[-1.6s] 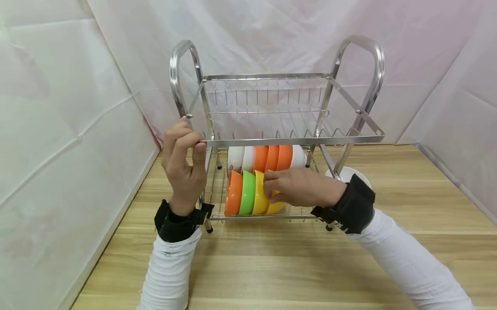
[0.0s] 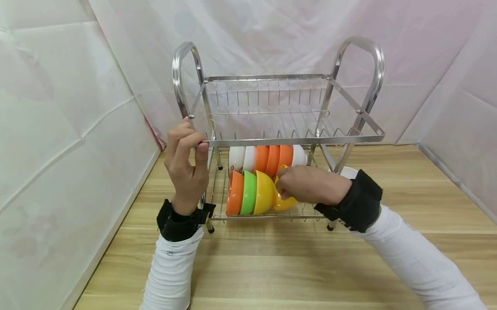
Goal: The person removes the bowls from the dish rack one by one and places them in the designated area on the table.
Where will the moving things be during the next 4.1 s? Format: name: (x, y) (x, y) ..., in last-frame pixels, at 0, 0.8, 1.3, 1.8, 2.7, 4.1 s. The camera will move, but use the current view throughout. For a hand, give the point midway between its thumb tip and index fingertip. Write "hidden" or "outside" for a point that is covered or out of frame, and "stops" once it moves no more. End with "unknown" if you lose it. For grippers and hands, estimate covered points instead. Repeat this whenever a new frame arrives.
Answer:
yellow plastic bowl: (285, 191) (297, 194) (305, 206) (322, 207) (379, 189) (351, 177)
right hand: (283, 199) (309, 210) (328, 223) (351, 230) (405, 206) (368, 191)

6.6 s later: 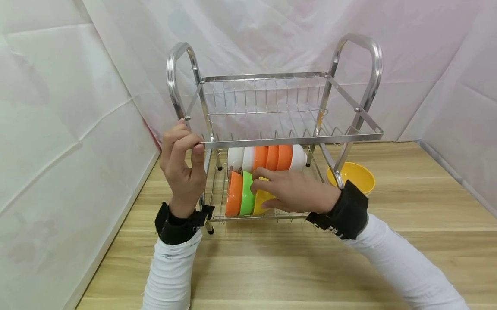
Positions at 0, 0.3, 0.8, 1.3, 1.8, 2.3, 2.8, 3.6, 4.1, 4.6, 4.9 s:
yellow plastic bowl: (262, 197) (262, 198) (263, 200) (264, 198) (269, 193) (278, 189) (284, 189) (283, 204) (298, 208) (334, 206) (354, 203)
right hand: (260, 205) (258, 204) (257, 204) (260, 208) (267, 204) (280, 204) (294, 208) (305, 223) (322, 232) (362, 233) (377, 229)

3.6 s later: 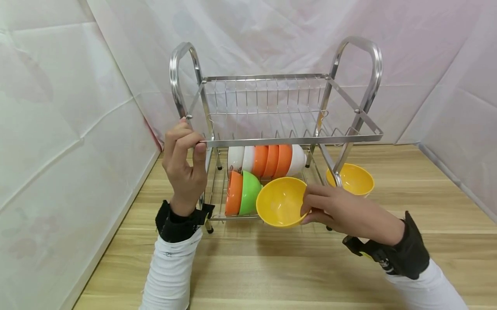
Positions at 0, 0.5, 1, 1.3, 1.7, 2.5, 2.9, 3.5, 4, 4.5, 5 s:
yellow plastic bowl: (283, 202) (298, 207) (333, 206) (352, 203) (381, 185) (362, 165) (352, 169) (347, 173) (346, 175) (347, 176) (350, 174)
right hand: (304, 223) (321, 231) (360, 232) (376, 229) (400, 207) (377, 184) (368, 184) (362, 188) (361, 192) (362, 193) (342, 200)

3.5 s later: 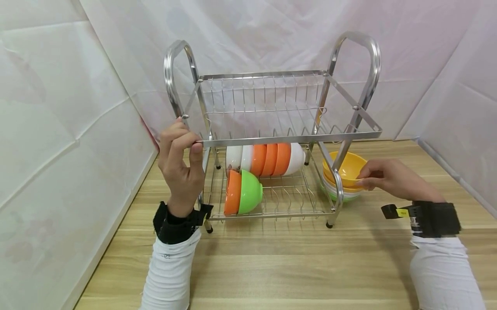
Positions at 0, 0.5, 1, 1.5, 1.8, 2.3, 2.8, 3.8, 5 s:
green plastic bowl: (250, 192) (250, 192) (250, 192) (250, 192) (250, 192) (247, 196) (249, 197) (269, 189) (321, 194)
right hand: (361, 185) (361, 189) (362, 191) (341, 198) (275, 211) (242, 202) (242, 204) (270, 202) (348, 219)

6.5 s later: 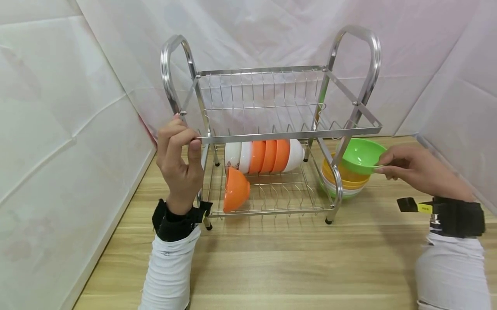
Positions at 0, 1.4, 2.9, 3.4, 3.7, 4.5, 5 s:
green plastic bowl: (361, 157) (346, 164) stops
orange plastic bowl: (236, 189) (236, 189) (233, 190) (233, 189) (236, 189) (262, 197) (309, 191)
right hand: (382, 171) (366, 177) (229, 197) (231, 195) (234, 195) (281, 224) (335, 222)

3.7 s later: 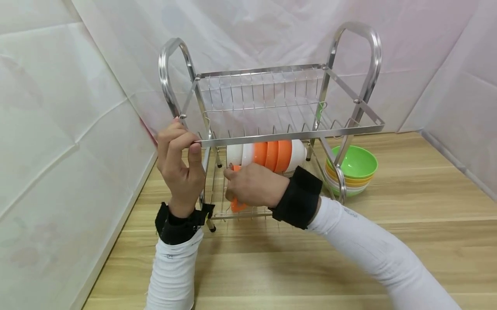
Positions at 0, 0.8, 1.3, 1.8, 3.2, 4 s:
orange plastic bowl: (240, 193) (269, 201) (320, 194) (369, 176) (356, 156) (361, 157)
right hand: (238, 199) (288, 227) (345, 224) (396, 205) (369, 175) (370, 168)

